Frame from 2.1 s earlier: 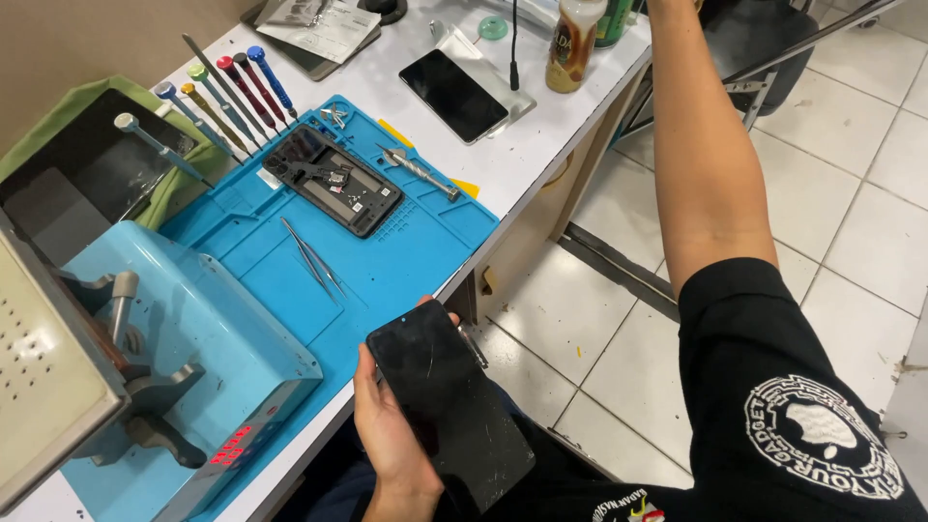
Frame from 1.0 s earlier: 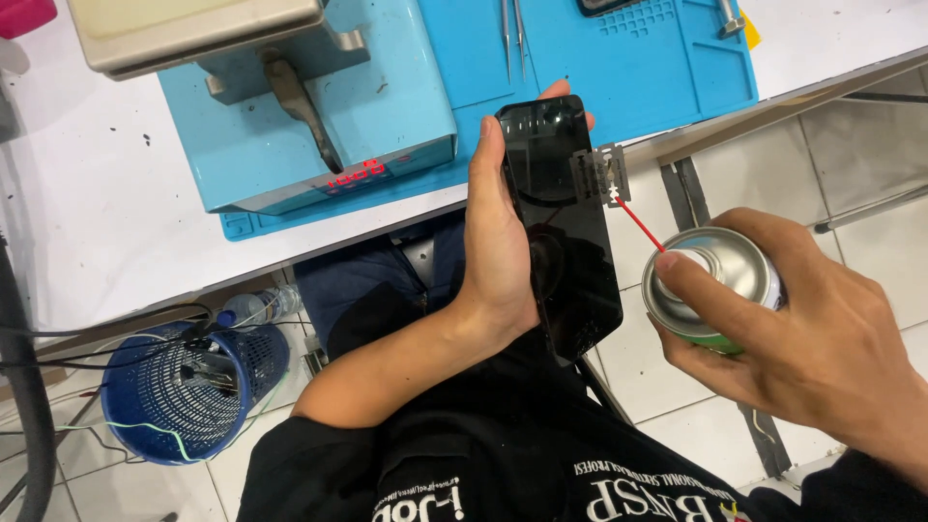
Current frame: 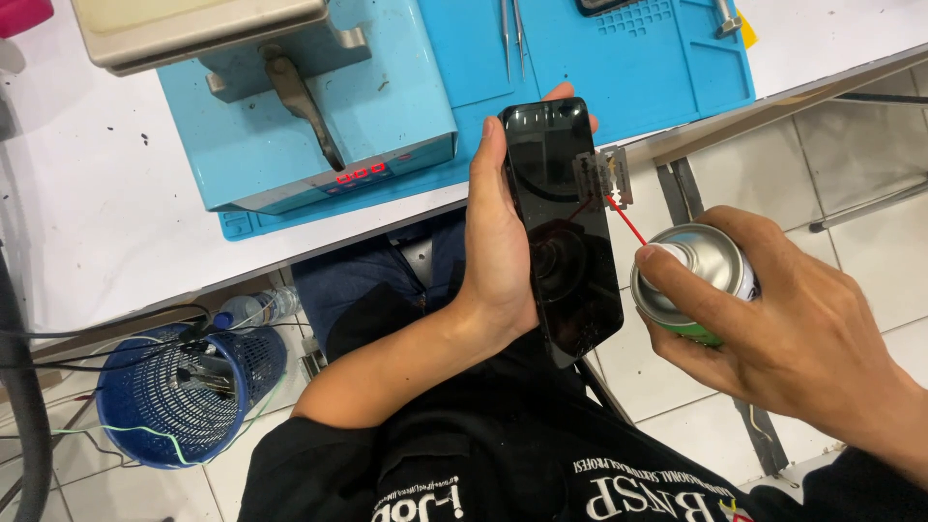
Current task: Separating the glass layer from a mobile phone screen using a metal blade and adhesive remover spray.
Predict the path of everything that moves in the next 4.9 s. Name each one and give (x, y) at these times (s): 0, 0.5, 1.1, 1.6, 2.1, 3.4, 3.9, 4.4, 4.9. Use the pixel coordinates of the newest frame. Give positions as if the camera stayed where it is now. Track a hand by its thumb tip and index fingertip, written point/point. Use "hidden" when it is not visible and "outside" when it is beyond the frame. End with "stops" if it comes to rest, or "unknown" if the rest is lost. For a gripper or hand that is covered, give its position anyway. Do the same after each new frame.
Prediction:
black phone with cracked screen: (563, 229) (562, 230) (564, 230) (568, 237) (572, 242) stops
metal razor blade: (615, 177) (613, 179) (614, 180) (631, 181) (640, 192) (624, 195) stops
green spray can with red straw: (693, 284) (692, 284) (717, 283) hidden hidden (816, 64) stops
left hand: (491, 119)/(572, 89) (491, 120)/(573, 91) (492, 118)/(574, 91) (498, 118)/(590, 93) (489, 130)/(592, 97) (513, 202)/(579, 130) (514, 199)/(594, 152) stops
right hand: (660, 304)/(654, 265) (655, 305)/(653, 261) (674, 317)/(698, 233) unknown

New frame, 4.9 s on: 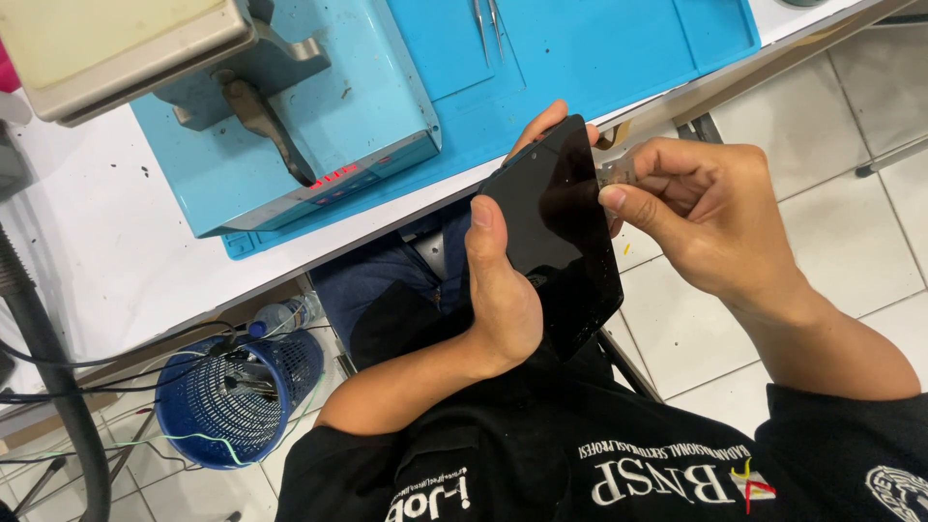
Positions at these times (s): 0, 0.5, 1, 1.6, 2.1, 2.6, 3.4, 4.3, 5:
right hand: (602, 196)/(615, 208) (600, 197)/(615, 211) (601, 199)/(618, 216) (601, 201)/(620, 217) (602, 203)/(627, 219) stops

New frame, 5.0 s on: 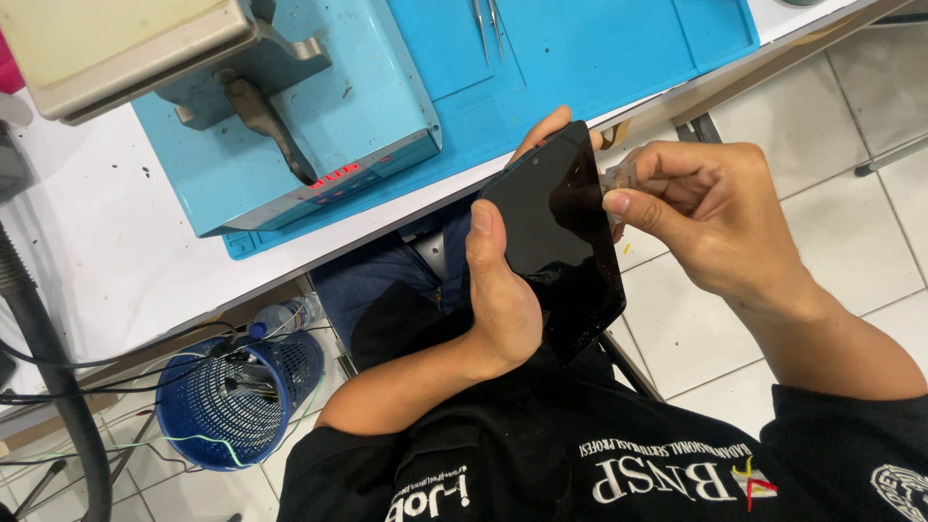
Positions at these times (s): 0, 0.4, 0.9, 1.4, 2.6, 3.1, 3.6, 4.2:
metal razor blade: (619, 180) (619, 179) (610, 185) (596, 182) (610, 171) (613, 180) (611, 176) (596, 169)
left hand: (482, 199)/(564, 142) (480, 199)/(566, 138) (468, 225)/(541, 139) (453, 221)/(529, 124) (488, 247)/(563, 145) (497, 276)/(565, 161) (495, 265)/(562, 156) (494, 248)/(548, 151)
right hand: (604, 202)/(632, 219) (604, 202)/(631, 221) (596, 189)/(627, 218) (599, 180)/(612, 211) (602, 171)/(618, 195) (606, 177)/(617, 196) (603, 172)/(612, 188) (573, 181)/(581, 171)

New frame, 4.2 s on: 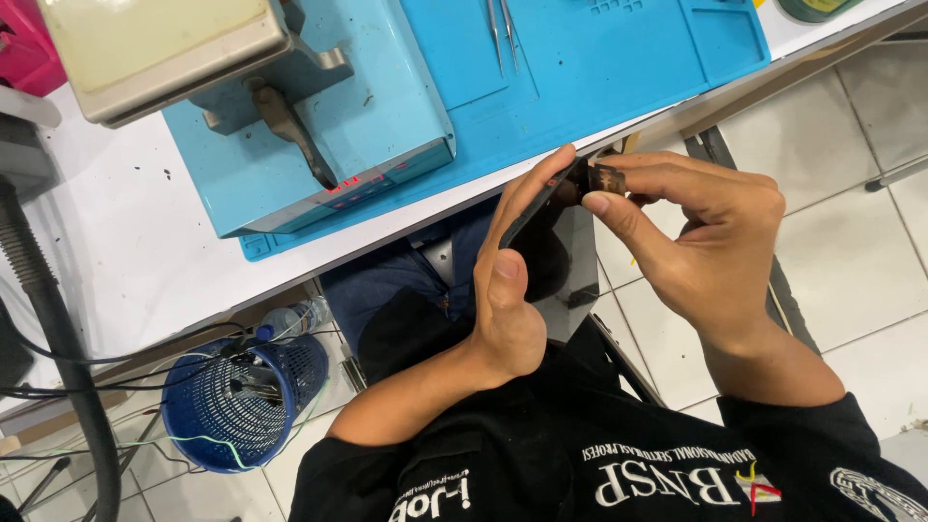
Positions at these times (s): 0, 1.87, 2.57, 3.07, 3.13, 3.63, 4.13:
black phone with cracked screen: (558, 239) (550, 255) stops
metal razor blade: (608, 180) (592, 157) (577, 162) stops
green spray can with red straw: (816, 10) (912, 69) (672, 214) stops
left hand: (508, 254)/(561, 162) (485, 144)/(552, 108) (485, 143)/(547, 115) stops
right hand: (584, 192)/(593, 182) (798, 102)/outside (643, 258)/(625, 174) stops

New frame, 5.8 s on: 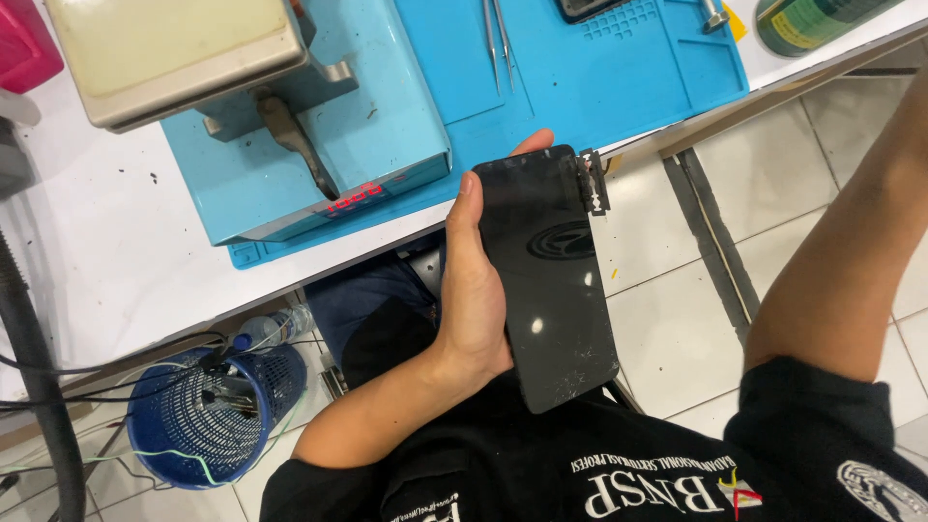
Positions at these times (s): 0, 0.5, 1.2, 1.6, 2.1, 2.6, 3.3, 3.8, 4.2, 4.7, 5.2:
green spray can with red straw: (812, 20) (792, 59) stops
left hand: (467, 171)/(548, 138) (483, 206)/(537, 157) (495, 225)/(547, 162) (493, 229)/(550, 167) stops
right hand: (908, 86)/(910, 65) (572, 187)/(593, 201) (569, 194)/(583, 206) (570, 195)/(585, 207) (574, 195)/(592, 208) (574, 197)/(591, 207) (575, 197)/(592, 208) (575, 198)/(589, 209) (574, 198)/(586, 205) (575, 198)/(594, 210) (575, 198)/(593, 210)

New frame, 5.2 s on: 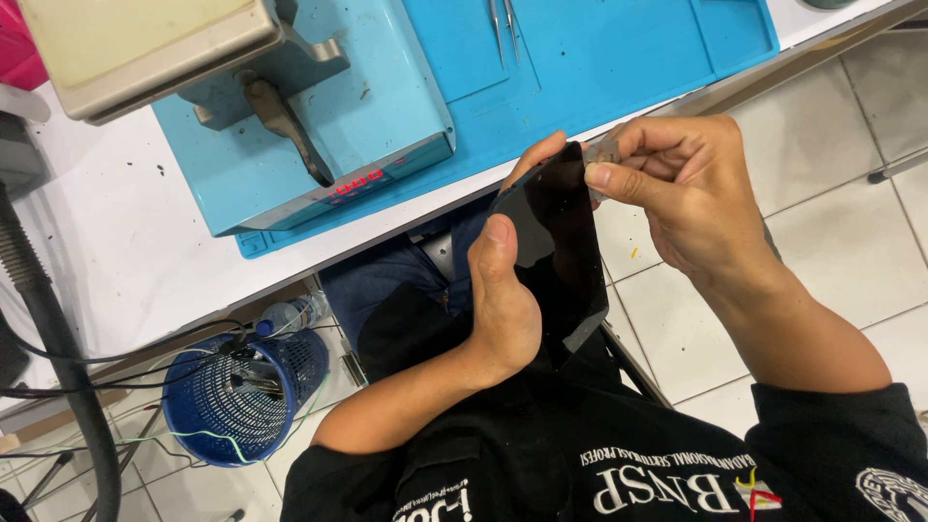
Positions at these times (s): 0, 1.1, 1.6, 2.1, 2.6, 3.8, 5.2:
black phone with cracked screen: (560, 252) (559, 254) (544, 263) (548, 264) (547, 265) (547, 266) (529, 254)
metal razor blade: (600, 154) (601, 156) (609, 175) (617, 172) (612, 174) (614, 180) (599, 203)
left hand: (496, 214)/(559, 144) (492, 216)/(558, 145) (463, 216)/(553, 166) (463, 222)/(534, 191) (467, 223)/(565, 153) (486, 241)/(575, 160) (438, 234)/(527, 138)
right hand: (584, 172)/(604, 185) (584, 175)/(617, 188) (591, 190)/(621, 215) (597, 191)/(626, 213) (593, 191)/(610, 211) (594, 199)/(608, 210) (595, 205)/(603, 215)

